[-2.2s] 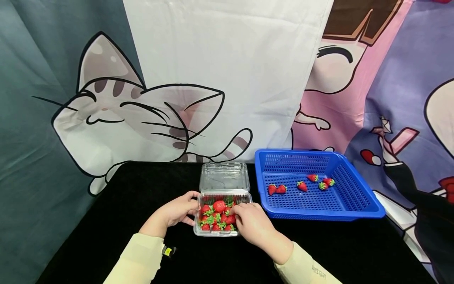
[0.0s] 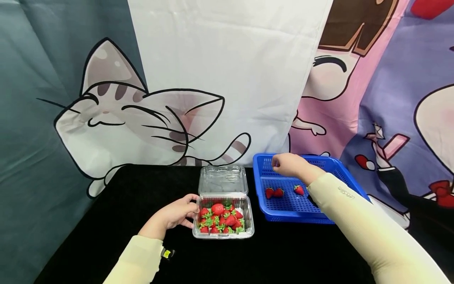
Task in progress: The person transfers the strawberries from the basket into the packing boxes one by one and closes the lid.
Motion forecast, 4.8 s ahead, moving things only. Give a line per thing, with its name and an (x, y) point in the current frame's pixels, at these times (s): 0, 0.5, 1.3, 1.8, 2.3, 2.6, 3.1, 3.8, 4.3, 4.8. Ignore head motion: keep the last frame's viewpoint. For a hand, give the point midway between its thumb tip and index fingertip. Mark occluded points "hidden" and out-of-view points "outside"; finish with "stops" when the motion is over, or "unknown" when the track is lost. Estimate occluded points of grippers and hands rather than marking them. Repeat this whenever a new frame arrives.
red strawberry: (279, 192) (279, 192) (278, 184) (278, 180) (279, 162) (273, 164) (248, 196) (222, 215) (220, 214) (219, 213)
right hand: (274, 169) (281, 189) unknown

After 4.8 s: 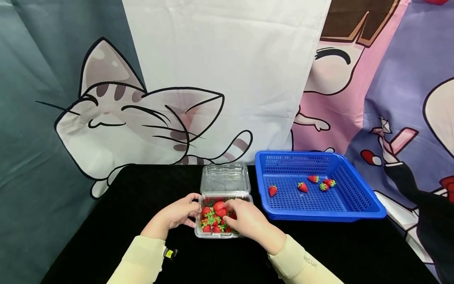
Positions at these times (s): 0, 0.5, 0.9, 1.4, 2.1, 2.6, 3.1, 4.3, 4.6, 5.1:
red strawberry: (272, 190) (272, 190) (272, 190) (272, 190) (272, 190) (272, 190) hidden (272, 163) (256, 173) (230, 211)
right hand: (223, 214) (223, 212) (240, 203) (272, 173) (274, 175) (271, 188) (271, 194) (273, 166) (256, 177) (231, 213)

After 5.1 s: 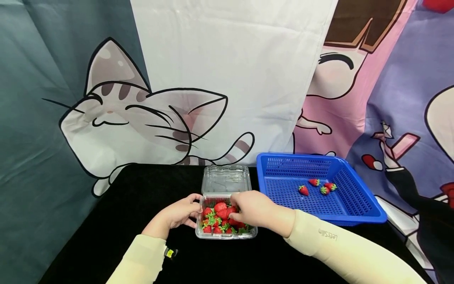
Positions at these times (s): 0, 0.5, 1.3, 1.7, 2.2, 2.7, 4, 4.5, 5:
red strawberry: (231, 212) (225, 225) stops
red strawberry: (304, 190) (304, 190) (304, 190) (304, 190) (304, 190) (304, 190) (305, 190) (301, 184) (287, 170)
right hand: (233, 214) (226, 228) (225, 219) (243, 187) (264, 168) (285, 166) (303, 190) (297, 181) (283, 170)

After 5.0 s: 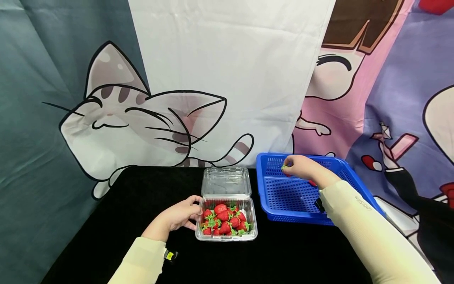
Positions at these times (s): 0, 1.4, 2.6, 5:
red strawberry: (287, 171) (234, 212) stops
right hand: (283, 171) (231, 211) (263, 164) unknown

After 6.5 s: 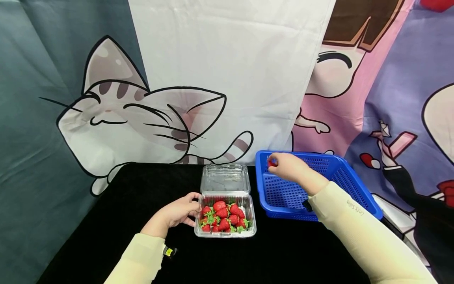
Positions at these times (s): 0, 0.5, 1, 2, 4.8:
red strawberry: (271, 163) (241, 206) (235, 222) (237, 226) (237, 226)
right hand: (269, 167) (240, 210) (236, 226) (251, 181) unknown

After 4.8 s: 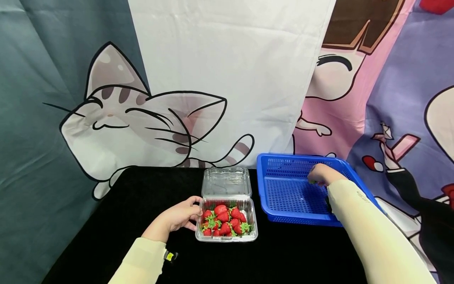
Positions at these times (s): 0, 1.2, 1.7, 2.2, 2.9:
red strawberry: hidden (234, 197) (211, 207) (211, 211) (212, 213)

